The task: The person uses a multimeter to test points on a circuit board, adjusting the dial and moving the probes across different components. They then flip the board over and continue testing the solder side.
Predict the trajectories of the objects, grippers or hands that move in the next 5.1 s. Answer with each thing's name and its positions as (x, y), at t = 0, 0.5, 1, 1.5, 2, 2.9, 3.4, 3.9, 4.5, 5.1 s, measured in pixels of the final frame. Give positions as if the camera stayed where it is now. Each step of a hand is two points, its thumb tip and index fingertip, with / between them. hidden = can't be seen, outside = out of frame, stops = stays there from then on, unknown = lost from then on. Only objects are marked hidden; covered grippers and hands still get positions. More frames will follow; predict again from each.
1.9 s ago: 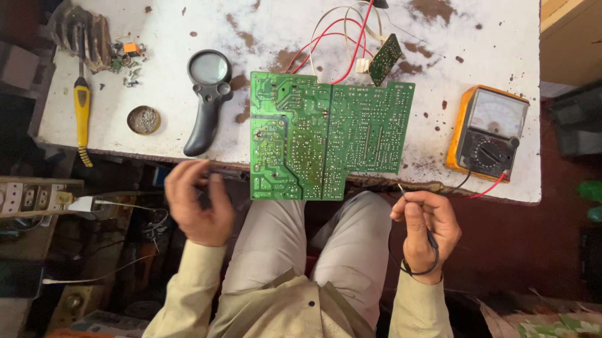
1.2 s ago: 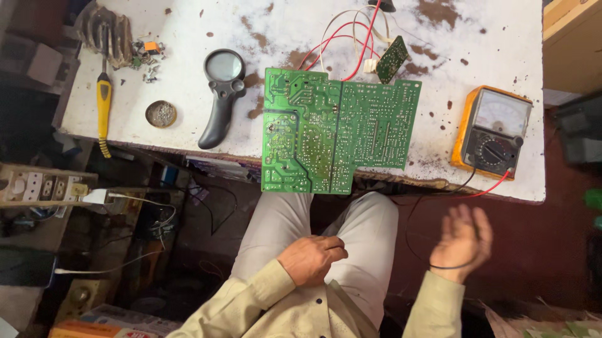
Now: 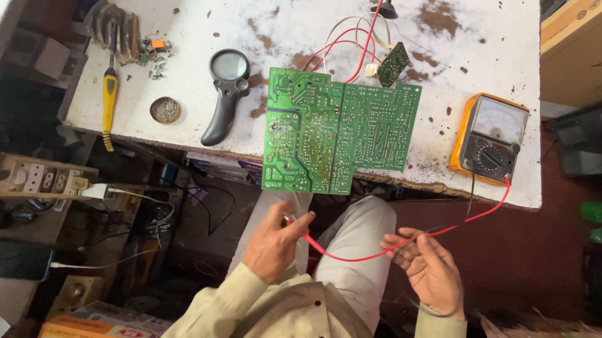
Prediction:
black multimeter probe: (406, 243) (564, 268) (527, 143) (445, 168) (354, 149) (352, 144) (348, 143) stops
red multimeter probe: (307, 236) (284, 184) (291, 154) (286, 139) (297, 128) stops
yellow analog multimeter: (490, 138) (490, 138) (489, 135) (459, 133) stops
left hand: (293, 234)/(308, 218) (284, 170)/(287, 149) (301, 147)/(296, 134) (301, 131)/(300, 118) (312, 121)/(313, 111) stops
right hand: (426, 237)/(406, 234) (548, 276)/(525, 251) (483, 133)/(509, 131) (438, 141)/(441, 129) (344, 139)/(351, 136) (343, 133)/(350, 134) (336, 128)/(343, 129) stops

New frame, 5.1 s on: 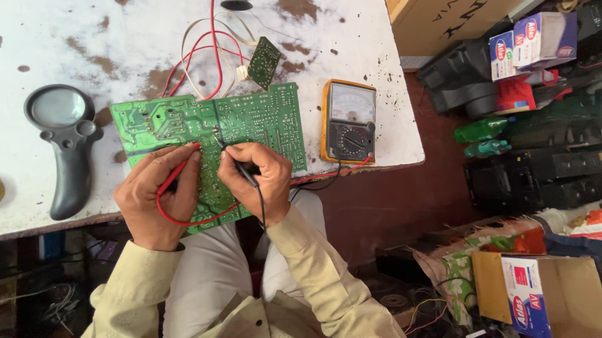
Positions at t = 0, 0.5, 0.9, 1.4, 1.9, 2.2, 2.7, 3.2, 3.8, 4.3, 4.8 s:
black multimeter probe: (239, 165) (242, 167) (241, 165) (237, 166) (311, 157) (291, 181) (300, 196) (295, 201) (282, 206) (270, 206) (246, 177)
red multimeter probe: (178, 170) (176, 170) (176, 169) (174, 170) (177, 169) (178, 173) (192, 203) (176, 213) (193, 255) (173, 240) (143, 175)
left hand: (194, 154)/(190, 144) (195, 156)/(189, 144) (192, 153)/(187, 142) (193, 155)/(188, 144) (193, 157)/(188, 144) (194, 160)/(190, 150) (209, 189)/(203, 175) (190, 198)/(179, 187) (204, 241)/(196, 234) (188, 221)/(177, 212) (159, 160)/(149, 148)
right hand: (223, 155)/(232, 152) (223, 156)/(229, 153) (223, 152)/(230, 149) (222, 156)/(230, 153) (323, 160)/(321, 154) (293, 181)/(294, 175) (293, 190)/(296, 184) (285, 192)/(286, 186) (270, 199)/(271, 190) (255, 196)/(260, 191) (237, 175)/(241, 162)

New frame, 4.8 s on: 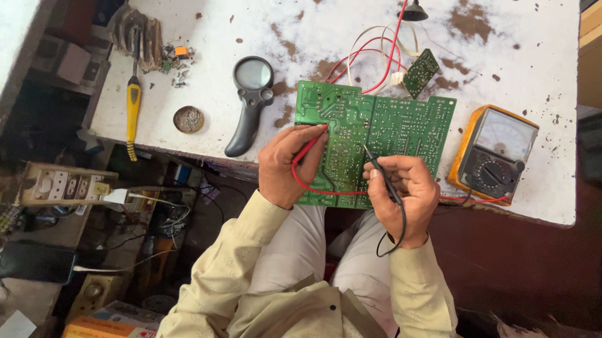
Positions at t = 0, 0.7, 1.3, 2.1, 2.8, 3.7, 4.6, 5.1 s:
black multimeter probe: (382, 176) (360, 153) (357, 186) (368, 178) (359, 176) (355, 175) (356, 179) (356, 180)
red multimeter probe: (309, 146) (302, 143) (328, 190) (310, 159) (309, 154) (316, 152) (314, 146) (313, 146)
left hand: (324, 138)/(322, 127) (314, 131)/(307, 126) (336, 192)/(338, 157) (323, 148)/(319, 140) (322, 142)/(316, 138) (330, 140)/(327, 131) (330, 134)/(326, 128) (328, 135)/(324, 129)
right hand: (374, 171)/(383, 161) (350, 146)/(357, 142) (340, 191)/(357, 175) (356, 161)/(365, 164) (346, 162)/(356, 164) (342, 162)/(352, 164) stops

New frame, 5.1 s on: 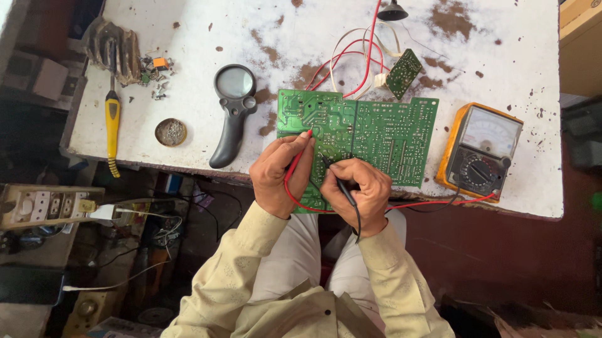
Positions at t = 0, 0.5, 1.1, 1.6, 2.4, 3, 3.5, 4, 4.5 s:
red multimeter probe: (297, 157) (291, 159) (292, 164) (294, 160) (293, 161) (292, 160) (291, 158) (289, 161) (285, 161)
left hand: (311, 144)/(307, 139) (305, 148)/(300, 149) (305, 147)/(301, 149) (307, 144)/(303, 144) (307, 143)/(303, 142) (306, 143)/(300, 144) (304, 143)/(299, 142) (301, 144)/(296, 147) (298, 143)/(293, 151)

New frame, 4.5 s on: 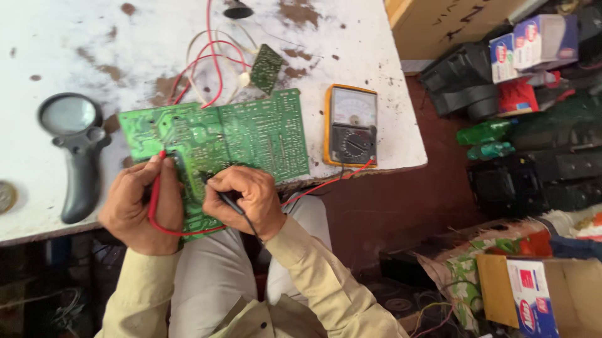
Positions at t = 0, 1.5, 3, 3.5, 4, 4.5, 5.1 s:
black multimeter probe: (226, 197) (225, 195) (231, 191) (229, 190) (234, 170) (227, 160) (220, 164)
left hand: (166, 160)/(163, 169) (162, 159)/(161, 165) (165, 156)/(157, 154) stops
right hand: (209, 189)/(221, 186) (207, 189)/(221, 185) (213, 181)/(221, 180) (212, 181)/(222, 181) (219, 163)/(222, 159) (208, 151)/(211, 147) (202, 156)/(207, 150)

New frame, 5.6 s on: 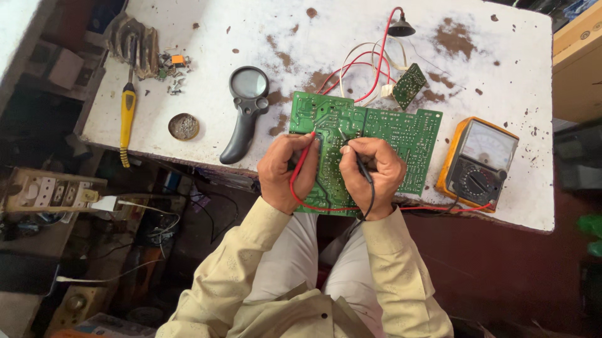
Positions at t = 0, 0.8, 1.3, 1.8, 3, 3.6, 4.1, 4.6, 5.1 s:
black multimeter probe: (358, 161) (343, 180) (341, 229) (320, 201) (291, 145) (291, 144) (281, 148) (290, 148) (288, 147)
red multimeter probe: (302, 158) (318, 172) (337, 212) (375, 201) (347, 147) (334, 137) stops
left hand: (315, 143)/(308, 140) (323, 174)/(324, 152) (345, 235)/(345, 189) (307, 195)/(312, 180) (305, 134)/(302, 127) (304, 137)/(301, 129) (296, 139)/(296, 136) (304, 136)/(301, 128) (303, 134)/(300, 128)
right hand: (347, 147)/(352, 146) (334, 179)/(348, 169) (342, 206)/(354, 197) (365, 182)/(378, 183) (335, 136)/(340, 133) (323, 128)/(327, 122) (317, 138)/(323, 129) (323, 126)/(327, 123) (323, 128)/(326, 127)

